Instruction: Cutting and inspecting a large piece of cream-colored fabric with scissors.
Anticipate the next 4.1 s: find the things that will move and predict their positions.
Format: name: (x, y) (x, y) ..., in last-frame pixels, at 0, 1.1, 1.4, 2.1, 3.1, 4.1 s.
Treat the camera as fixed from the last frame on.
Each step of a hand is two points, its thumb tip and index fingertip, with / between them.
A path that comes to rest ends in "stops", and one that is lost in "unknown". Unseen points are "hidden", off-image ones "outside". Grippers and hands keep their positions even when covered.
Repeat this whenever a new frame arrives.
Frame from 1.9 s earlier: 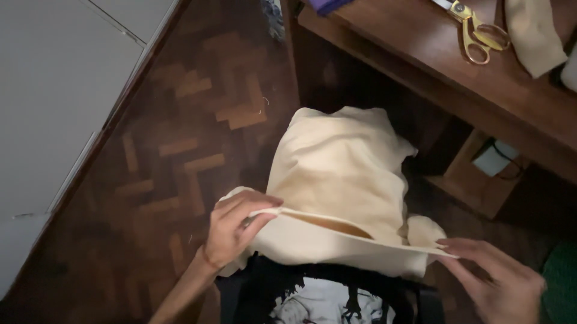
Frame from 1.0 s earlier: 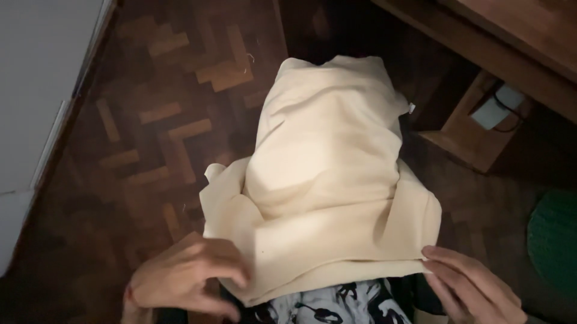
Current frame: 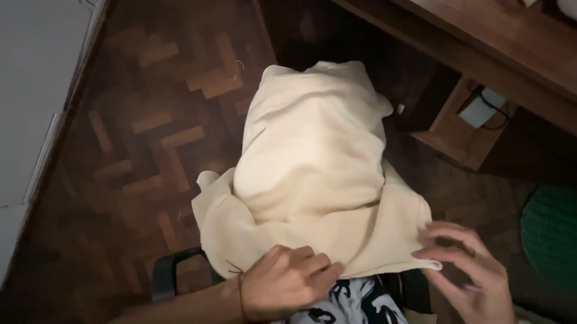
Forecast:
left hand: (322, 285)/(335, 263) (241, 250)/(239, 237) (226, 256)/(223, 251) (227, 251)/(217, 248) (246, 259)/(252, 231) (299, 249)/(296, 235)
right hand: (422, 269)/(421, 254) (489, 252)/(497, 245) (501, 275)/(511, 256) (462, 248)/(462, 249) (476, 237)/(476, 238) (463, 259)/(465, 252)

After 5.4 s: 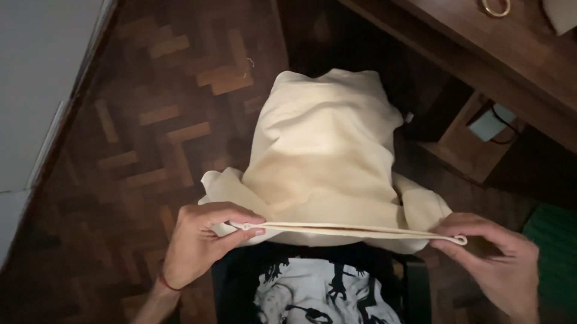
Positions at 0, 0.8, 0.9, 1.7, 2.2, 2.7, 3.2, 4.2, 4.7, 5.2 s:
large cream fabric garment: (323, 169) (323, 173) (321, 174) (320, 169) (322, 176) (317, 169) (317, 166) (303, 157) (301, 156) (310, 161)
left hand: (257, 231)/(260, 218) (248, 226)/(257, 213) (247, 229)/(256, 217) (240, 231)/(248, 217) (239, 213)/(246, 199) (251, 172)/(254, 161) (238, 177)/(238, 164) (381, 197)/(378, 187) (372, 196)/(368, 185) (262, 165)/(260, 155)
right hand: (439, 242)/(443, 231) (460, 242)/(465, 230) (458, 241)/(463, 230) (455, 239)/(465, 228) (453, 241)/(458, 225) (432, 175)/(438, 160) (440, 197)/(449, 179) (393, 193)/(407, 167) (395, 197)/(403, 172) (398, 216)/(385, 176)

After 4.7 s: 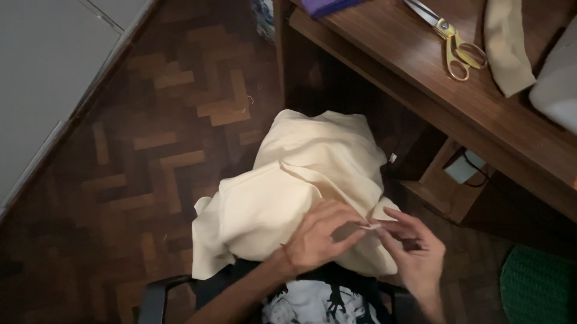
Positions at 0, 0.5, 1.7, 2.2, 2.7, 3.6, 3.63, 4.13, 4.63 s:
large cream fabric garment: (298, 191) (306, 196) (311, 187) (309, 154) (286, 319) (295, 214) (295, 213) (292, 215) (298, 201)
left hand: (361, 231)/(358, 221) (261, 198)/(260, 187) (264, 144)/(263, 116) (148, 60)/outside (179, 242)/(195, 212) (272, 240)/(257, 234) (271, 233)/(259, 229) (255, 186)/(255, 175) (195, 143)/(191, 153)
right hand: (381, 234)/(388, 211) (384, 251)/(372, 214) (407, 132)/(398, 132) (556, 43)/outside unknown

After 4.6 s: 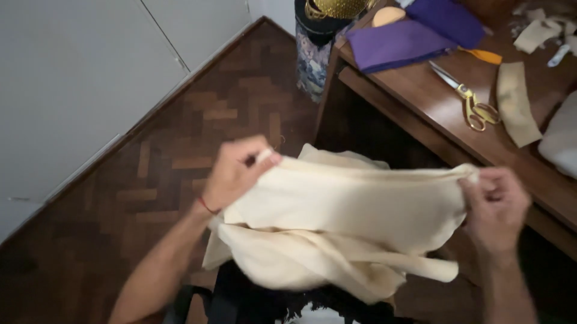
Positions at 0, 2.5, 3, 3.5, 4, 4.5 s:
large cream fabric garment: (343, 221) (354, 225) (342, 232) (341, 240) (341, 244) (338, 246)
left hand: (277, 158)/(270, 166) (266, 138)/(266, 133) (281, 165)/(278, 152) (276, 173)/(276, 171) (277, 185)/(276, 177) (270, 196)/(272, 191)
right hand: (459, 184)/(467, 179) (538, 126)/(528, 125) (432, 157)/(427, 156) (429, 177)/(424, 177) (436, 182)/(430, 178) (424, 195)/(423, 191)

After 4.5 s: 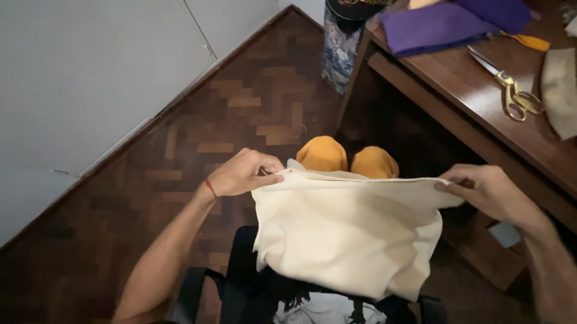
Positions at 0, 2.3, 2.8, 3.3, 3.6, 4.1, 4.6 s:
large cream fabric garment: (347, 232) (422, 39) hidden (439, 199) (396, 213) (376, 216) (366, 219)
left hand: (282, 178)/(284, 174) outside unknown

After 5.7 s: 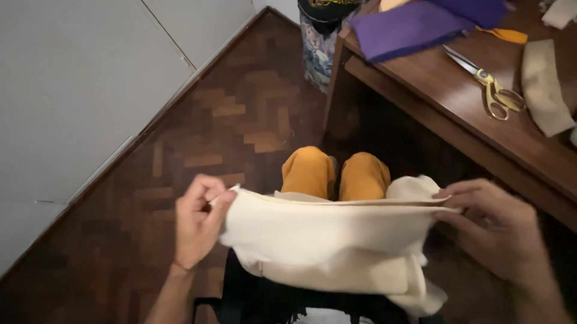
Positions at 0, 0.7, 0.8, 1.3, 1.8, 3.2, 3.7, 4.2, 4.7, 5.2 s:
large cream fabric garment: (329, 245) (328, 233) (329, 232) (323, 226) (323, 223) (340, 215) (335, 217) (334, 219) (334, 221) (329, 220)
beige fabric strip: (543, 87) (543, 87) (543, 87) (543, 87) (543, 87) (555, 66) (546, 68) outside (538, 88) (426, 160)
left hand: (229, 194)/(222, 197) (250, 195)/(247, 188) (249, 192)/(246, 187) (242, 171)/(240, 164) (362, 209)/(365, 196) (357, 213)/(355, 205) (357, 215)/(356, 204) (358, 217)/(357, 207) (362, 215)/(360, 207) (361, 208)/(360, 201)
right hand: (445, 220)/(446, 208) (413, 184)/(418, 177) (414, 180)/(419, 176) (406, 187)/(424, 170) (375, 214)/(391, 189) (551, 118)/(564, 103) (567, 108)/(560, 114) outside (559, 81)/(559, 79) (453, 161)/(470, 144)

